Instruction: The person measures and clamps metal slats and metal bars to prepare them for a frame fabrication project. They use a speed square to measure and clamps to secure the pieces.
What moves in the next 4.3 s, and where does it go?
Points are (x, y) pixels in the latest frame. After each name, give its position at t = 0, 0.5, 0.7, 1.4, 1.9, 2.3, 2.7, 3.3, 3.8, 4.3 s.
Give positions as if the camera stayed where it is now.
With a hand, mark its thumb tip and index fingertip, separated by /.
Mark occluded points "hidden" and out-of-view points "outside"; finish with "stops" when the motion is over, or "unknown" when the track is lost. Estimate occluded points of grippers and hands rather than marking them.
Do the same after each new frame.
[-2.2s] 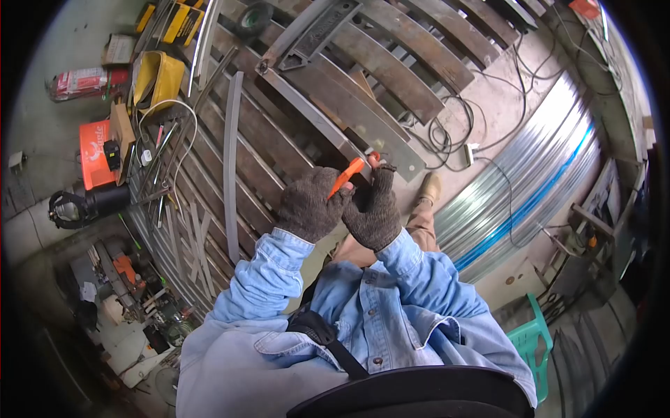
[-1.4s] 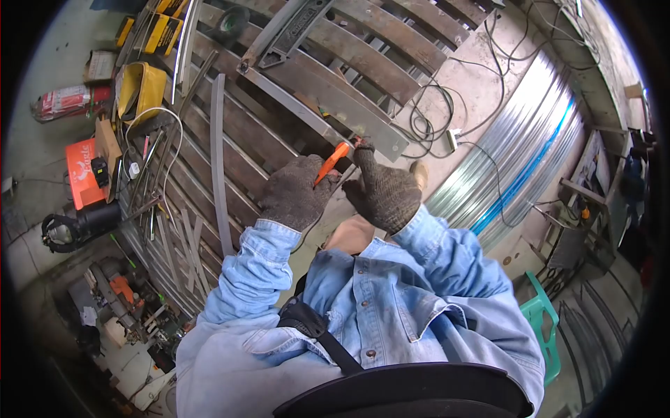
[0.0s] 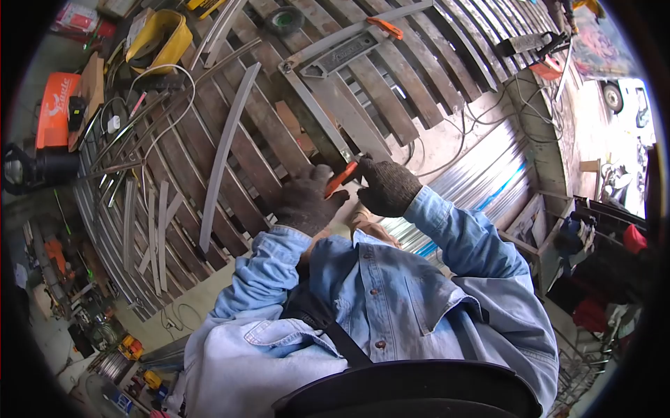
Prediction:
steel try square with dark handle: (335, 101) (335, 101) (335, 101) (335, 101) (335, 101) (327, 101) (322, 103) (319, 104) stops
left hand: (338, 195)/(324, 185) (356, 191)/(369, 192) (347, 184)/(365, 187) (349, 173)/(361, 176) (354, 176)/(364, 184) (353, 175)/(363, 187) (355, 173)/(363, 185) (356, 174)/(363, 185) (367, 179)/(370, 188) (368, 187)/(369, 196)
right hand: (367, 192)/(359, 169) (372, 188)/(360, 174) (404, 166)/(407, 160) (379, 167)/(374, 159) (340, 109)/(343, 107) (328, 95)/(329, 88) (324, 94)/(326, 86) (323, 92)/(327, 83) (325, 89)/(331, 84) (326, 85)/(329, 82)

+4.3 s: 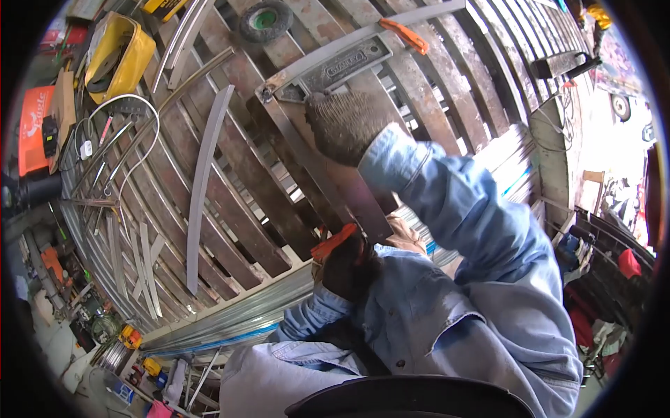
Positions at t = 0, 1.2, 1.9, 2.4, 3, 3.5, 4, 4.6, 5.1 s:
orange clamp: (334, 241) (335, 241) (334, 241) (334, 239) (351, 248) (337, 236) (336, 236) (341, 242) (341, 242)
left hand: (366, 241)/(367, 251) (351, 238)/(355, 251) (355, 239)/(355, 252) (345, 234)/(361, 239) (368, 278)/(353, 268) (337, 243)/(324, 228) (334, 243)/(324, 229) (357, 288)/(350, 271) (330, 218)/(355, 201)
right hand: (319, 119)/(325, 112) (322, 122)/(323, 113) (345, 86)/(332, 60) (391, 202)/(394, 186) (412, 256)/(416, 247) (365, 248)/(361, 234) (350, 231)/(348, 219) (358, 231)/(355, 228) (348, 225)/(351, 210)

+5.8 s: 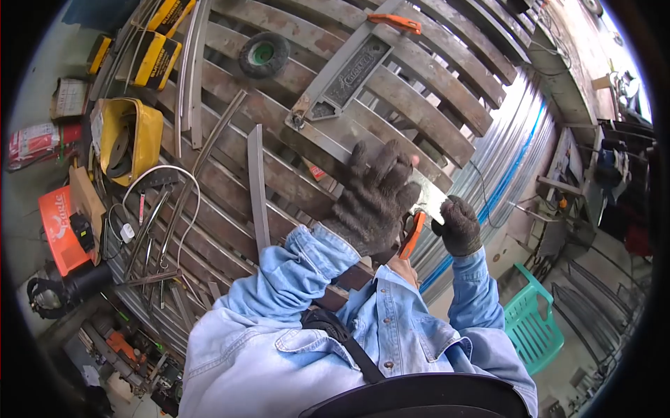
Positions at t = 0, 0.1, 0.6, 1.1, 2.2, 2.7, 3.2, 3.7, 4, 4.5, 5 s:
steel try square with dark handle: (350, 143) (348, 141) (346, 138) (384, 174) (343, 136) (380, 173) (385, 174) (380, 179) (332, 134) (334, 135) (393, 182)
left hand: (402, 213)/(414, 186) (396, 210)/(419, 172) (401, 210)/(418, 163) (396, 211)/(419, 163) (400, 211)/(421, 160) (393, 210)/(416, 161) (389, 211)/(412, 158) (394, 211)/(414, 159) (396, 212)/(413, 158) (394, 216)/(422, 166) (397, 216)/(423, 164)
right hand: (451, 204)/(440, 206) (446, 210)/(438, 209) (442, 213)/(439, 211) (444, 209)/(442, 204) (436, 210)/(437, 201) (445, 208)/(438, 205) (432, 215)/(437, 206) (433, 213)/(436, 205) (435, 210)/(440, 202) (438, 206)/(436, 204) (424, 219)/(435, 205)

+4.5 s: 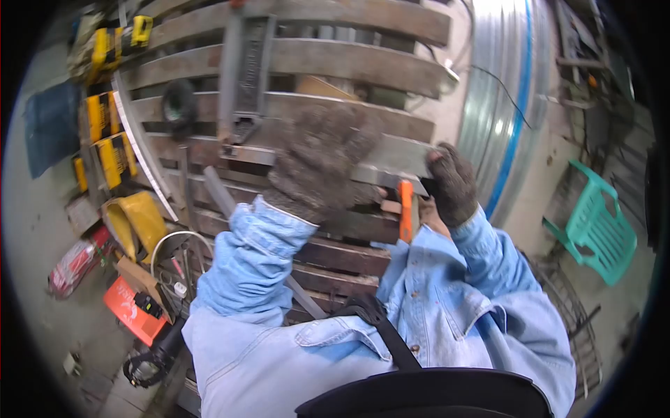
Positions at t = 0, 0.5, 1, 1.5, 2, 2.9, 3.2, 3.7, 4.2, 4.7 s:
steel try square with dark handle: (278, 136) (377, 149) (378, 149) (284, 134) (280, 133) (377, 148) (381, 148) (281, 133) (286, 131) (382, 148)
left hand: (374, 196)/(375, 127) (379, 193)/(375, 123) (368, 155)/(373, 123) (358, 152)/(369, 121) (373, 135)/(361, 125) (366, 137)/(363, 125) (369, 136)/(364, 128) (366, 140)/(363, 130) (366, 133)/(362, 125) (370, 134)/(364, 129)
right hand: (427, 160)/(427, 157) (423, 176)/(426, 158) (419, 181)/(425, 154) (427, 179)/(428, 153) (428, 177)/(428, 154) (430, 172)/(429, 165) (440, 154)/(432, 152) unknown

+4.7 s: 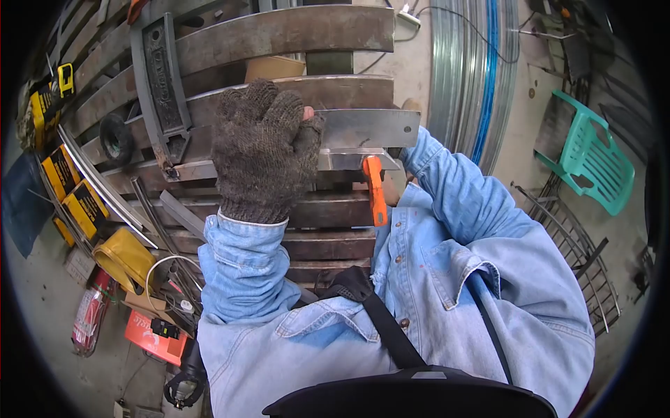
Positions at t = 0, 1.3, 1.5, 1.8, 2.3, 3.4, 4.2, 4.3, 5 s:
steel try square with dark handle: (329, 127) (208, 142) (207, 142) (209, 142) (210, 141) (207, 137) (209, 134) (205, 133) (208, 140)
left hand: (310, 114)/(299, 111) (307, 113)/(298, 110) (303, 117)/(294, 113) (308, 120)/(296, 112) (312, 122)/(298, 109) (305, 122)/(295, 103) (305, 120)/(299, 102) (305, 121)/(296, 104) (308, 130)/(296, 111)

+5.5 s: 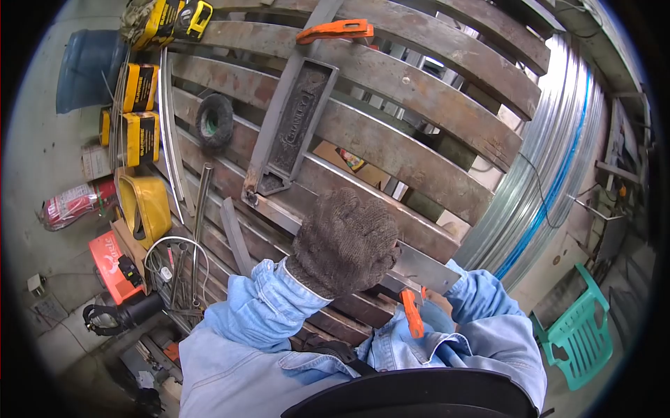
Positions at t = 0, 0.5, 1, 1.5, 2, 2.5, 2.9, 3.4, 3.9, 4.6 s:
steel try square with dark handle: (307, 201) (305, 203) (299, 219) (482, 232) (564, 401) (647, 168) (591, 102) outside outside outside
left hand: (385, 248)/(387, 230) (384, 245)/(388, 230) (400, 243)/(388, 233) (589, 208)/(517, 183) unknown

